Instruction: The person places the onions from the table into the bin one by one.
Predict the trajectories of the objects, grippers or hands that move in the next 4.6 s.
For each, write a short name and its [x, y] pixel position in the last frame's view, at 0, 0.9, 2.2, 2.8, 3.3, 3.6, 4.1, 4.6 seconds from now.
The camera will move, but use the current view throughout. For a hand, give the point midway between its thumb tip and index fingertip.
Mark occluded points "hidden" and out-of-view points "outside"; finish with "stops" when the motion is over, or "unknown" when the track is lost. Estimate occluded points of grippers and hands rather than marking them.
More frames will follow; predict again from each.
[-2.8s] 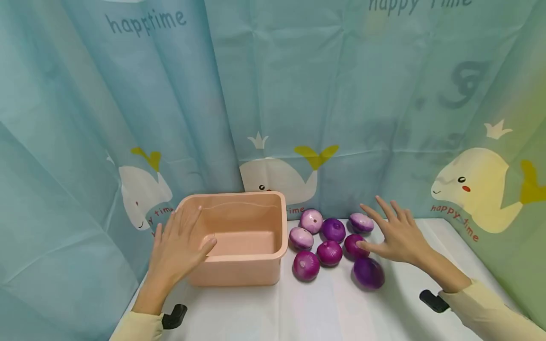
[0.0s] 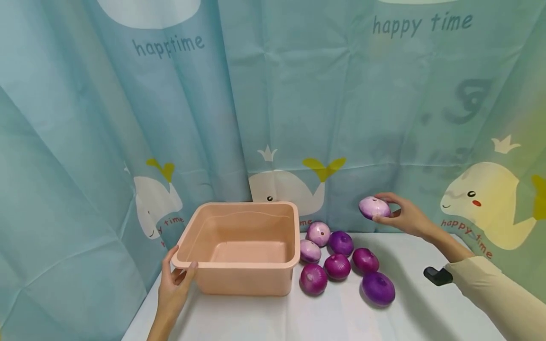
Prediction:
pale purple onion: [374, 207] [345, 199] [235, 217] [236, 222] [238, 222] [222, 252] stops
right hand: [376, 210] [347, 199] [235, 218] [234, 222] [234, 223] [246, 214] [302, 219] [353, 242]

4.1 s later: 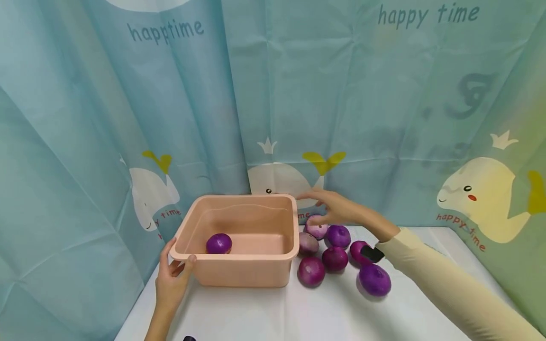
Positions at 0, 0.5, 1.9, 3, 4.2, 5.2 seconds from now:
magenta onion: [360, 252] [360, 252] [363, 253] [366, 207] [341, 192] [260, 212]
right hand: [302, 212] [351, 236] [362, 254] [361, 209] [335, 192] [253, 211]

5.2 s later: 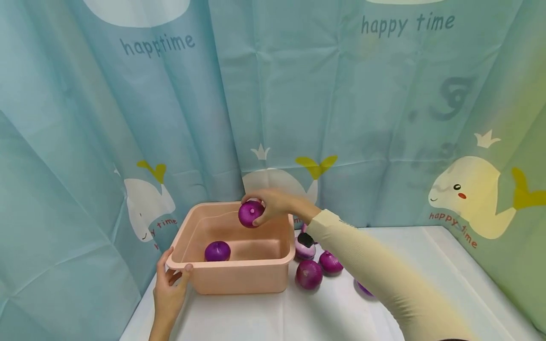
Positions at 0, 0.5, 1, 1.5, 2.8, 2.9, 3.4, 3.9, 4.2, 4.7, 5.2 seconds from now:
magenta onion: [251, 214] [238, 222] [225, 252] stops
large dark purple onion: [364, 289] [364, 289] [364, 289] [364, 289] [364, 289] [364, 289] [372, 278] [372, 278] [372, 278] [372, 247] [361, 198]
right hand: [248, 217] [235, 227] [235, 223] [254, 213] [364, 262] [366, 268] [371, 282] [370, 281] [369, 280] [368, 250] [359, 201]

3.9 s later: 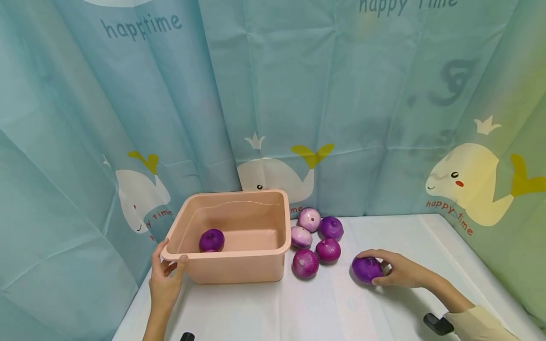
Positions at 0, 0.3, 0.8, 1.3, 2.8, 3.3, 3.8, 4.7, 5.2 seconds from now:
large dark purple onion: [368, 269] [367, 269] [368, 238] [357, 189] [296, 182] [251, 192] [231, 206] [241, 241] [241, 241]
right hand: [366, 271] [365, 270] [364, 240] [355, 191] [291, 183] [248, 194] [227, 209] [237, 203] [276, 201]

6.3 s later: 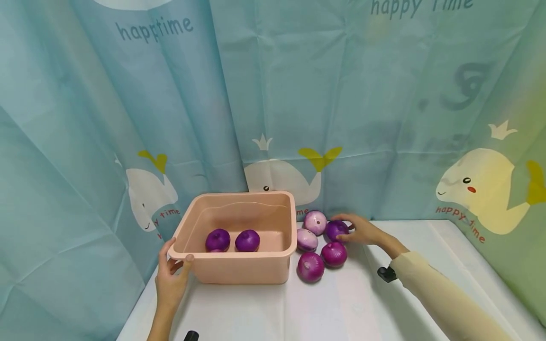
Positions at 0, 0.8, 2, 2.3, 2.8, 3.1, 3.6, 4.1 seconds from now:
purple onion with pale underside: [337, 231] [337, 232] [343, 200] [344, 185] [341, 176] [337, 174] [305, 178] [261, 190]
right hand: [334, 230] [335, 234] [339, 201] [341, 187] [339, 179] [334, 176] [301, 181] [256, 194]

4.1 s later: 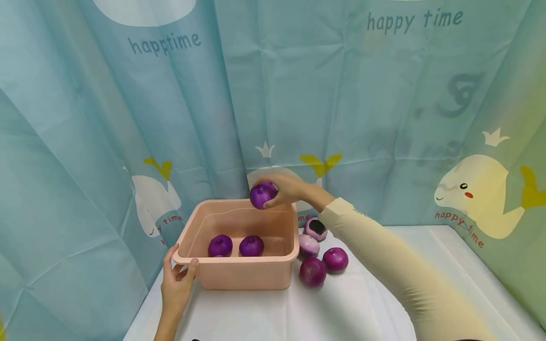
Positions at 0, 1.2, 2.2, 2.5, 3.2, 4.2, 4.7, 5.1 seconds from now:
purple onion with pale underside: [264, 195] [243, 231] [244, 240] stops
right hand: [259, 198] [236, 214] [289, 206] [309, 212] [329, 237] [333, 258] stops

